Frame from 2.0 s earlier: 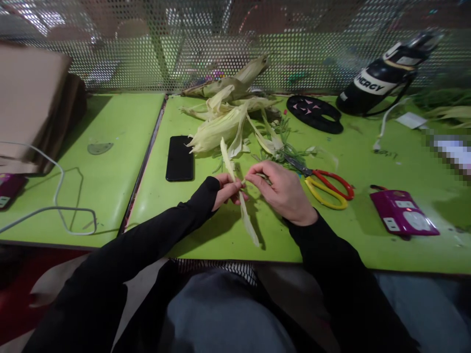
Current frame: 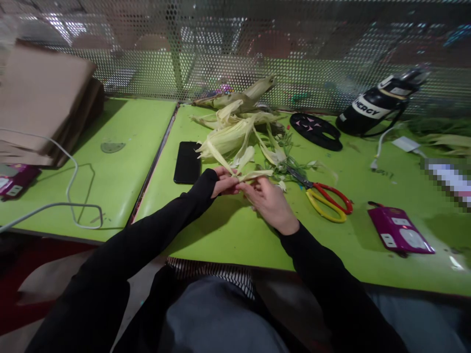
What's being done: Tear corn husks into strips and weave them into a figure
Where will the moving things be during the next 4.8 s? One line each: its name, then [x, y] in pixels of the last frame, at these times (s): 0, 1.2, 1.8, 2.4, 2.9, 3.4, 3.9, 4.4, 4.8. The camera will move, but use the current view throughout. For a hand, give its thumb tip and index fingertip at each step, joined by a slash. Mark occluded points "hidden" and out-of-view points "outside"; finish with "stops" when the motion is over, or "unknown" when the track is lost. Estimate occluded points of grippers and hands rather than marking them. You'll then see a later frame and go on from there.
woven corn husk strips: [238, 178] [245, 182] [243, 180] [245, 185] [245, 184] [241, 184] [239, 184] [239, 187] [243, 189]
left hand: [241, 179]/[237, 175] [249, 182]/[241, 186] [250, 183]/[245, 185] [244, 187]/[244, 193] unknown
right hand: [240, 183]/[242, 187] [248, 179]/[246, 183] [245, 182]/[243, 171] [248, 181]/[244, 182] [248, 182]/[242, 185] [245, 188]/[239, 185] [244, 188]/[242, 187] [244, 192]/[239, 190] [246, 188]/[246, 194]

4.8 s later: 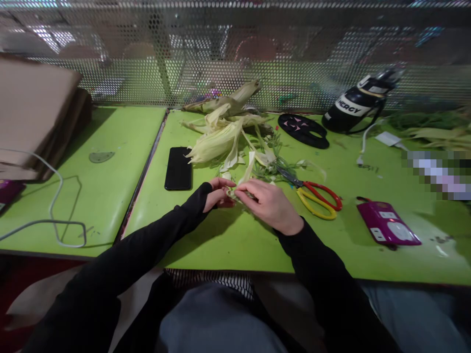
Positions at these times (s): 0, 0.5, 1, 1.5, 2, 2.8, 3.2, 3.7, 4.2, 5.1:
woven corn husk strips: [233, 191] [238, 192] [236, 183] [244, 180] [249, 185] [231, 184] [232, 185] [238, 202] [244, 206] [233, 192]
left hand: [233, 192]/[232, 186] [237, 194]/[229, 189] [234, 189]/[224, 180] [236, 190]/[234, 183] [230, 202]/[234, 201] [230, 186]/[232, 194] [238, 189]/[232, 186] [238, 201]/[238, 208] [247, 204]/[252, 215] [238, 184]/[238, 199]
right hand: [235, 190]/[236, 196] [240, 188]/[240, 194] [233, 194]/[240, 172] [241, 178]/[229, 181] [252, 173]/[253, 181] [232, 180]/[225, 187] [231, 185]/[231, 183] [229, 186]/[230, 194] [236, 178]/[229, 185] [240, 198]/[240, 196]

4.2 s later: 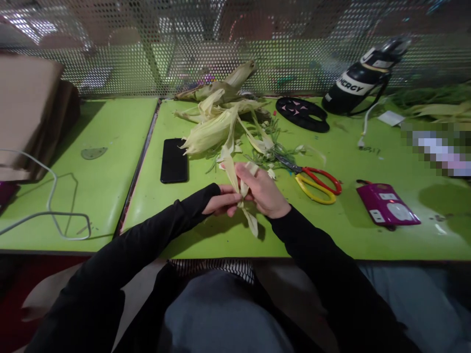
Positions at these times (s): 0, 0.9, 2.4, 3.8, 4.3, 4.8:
woven corn husk strips: [241, 195] [230, 182] [234, 189] [220, 165] [224, 169] [227, 174]
left hand: [245, 193]/[250, 204] [235, 173]/[235, 188] [234, 191]/[232, 200] [224, 167]/[229, 164] [227, 168]/[232, 165] [229, 177]/[227, 175]
right hand: [232, 167]/[226, 175] [236, 187]/[237, 185] [230, 171]/[228, 183] [215, 193]/[229, 205] [211, 205]/[226, 217] [234, 169]/[233, 177]

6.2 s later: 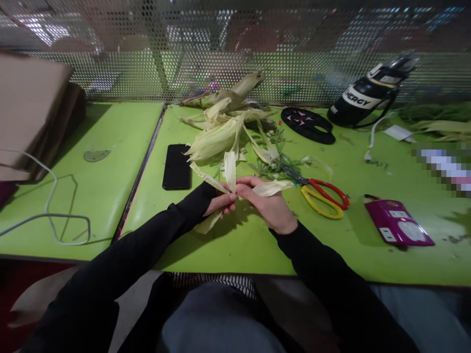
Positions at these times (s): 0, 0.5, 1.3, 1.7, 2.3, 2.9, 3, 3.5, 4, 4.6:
woven corn husk strips: [234, 193] [237, 190] [227, 175] [227, 179] [225, 187] [228, 193] [229, 191] [223, 177] [235, 186] [231, 181]
left hand: [240, 194]/[236, 197] [245, 196]/[245, 197] [230, 177]/[230, 173] [228, 179]/[232, 177] [230, 189]/[229, 187] [231, 197]/[230, 197] [234, 193]/[232, 194] [221, 174]/[222, 173] [244, 192]/[239, 195] [235, 182]/[229, 187]
right hand: [235, 183]/[231, 184] [237, 181]/[238, 185] [225, 195]/[225, 197] [228, 196]/[230, 204] [226, 191]/[230, 194] [228, 193]/[237, 192] [229, 191]/[238, 189] [227, 199]/[227, 194] [235, 184]/[246, 180] [235, 187]/[233, 184]

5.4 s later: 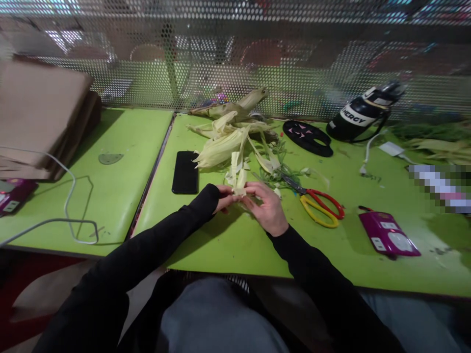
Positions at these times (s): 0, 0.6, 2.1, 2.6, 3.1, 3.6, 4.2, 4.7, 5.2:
woven corn husk strips: [238, 187] [240, 191] [240, 200] [237, 199] [239, 202] [238, 199] stops
right hand: [239, 196]/[238, 195] [237, 200]/[239, 179] [246, 194]/[244, 199] [236, 201]/[231, 192] [237, 201]/[237, 195] [242, 200]/[239, 200] [243, 201]/[239, 203] [242, 200]/[240, 202] [246, 196]/[246, 198]

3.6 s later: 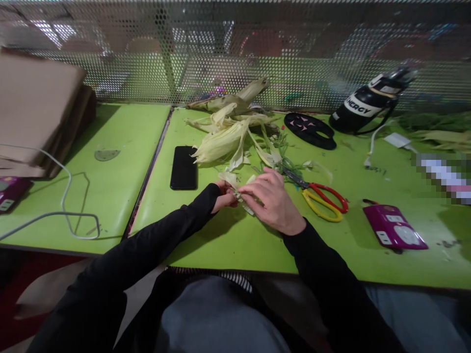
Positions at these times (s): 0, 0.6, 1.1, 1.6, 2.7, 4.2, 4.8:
left hand: [239, 196]/[237, 193] [241, 199]/[235, 195] [241, 199]/[236, 194] [241, 196]/[237, 191] [241, 193]/[235, 188] [243, 190]/[233, 190] [247, 190]/[237, 192]
right hand: [242, 194]/[239, 194] [243, 195]/[239, 197] [243, 194]/[240, 197] [246, 191]/[246, 192] [244, 190]/[255, 190] [243, 189]/[243, 187] [246, 188]/[247, 192]

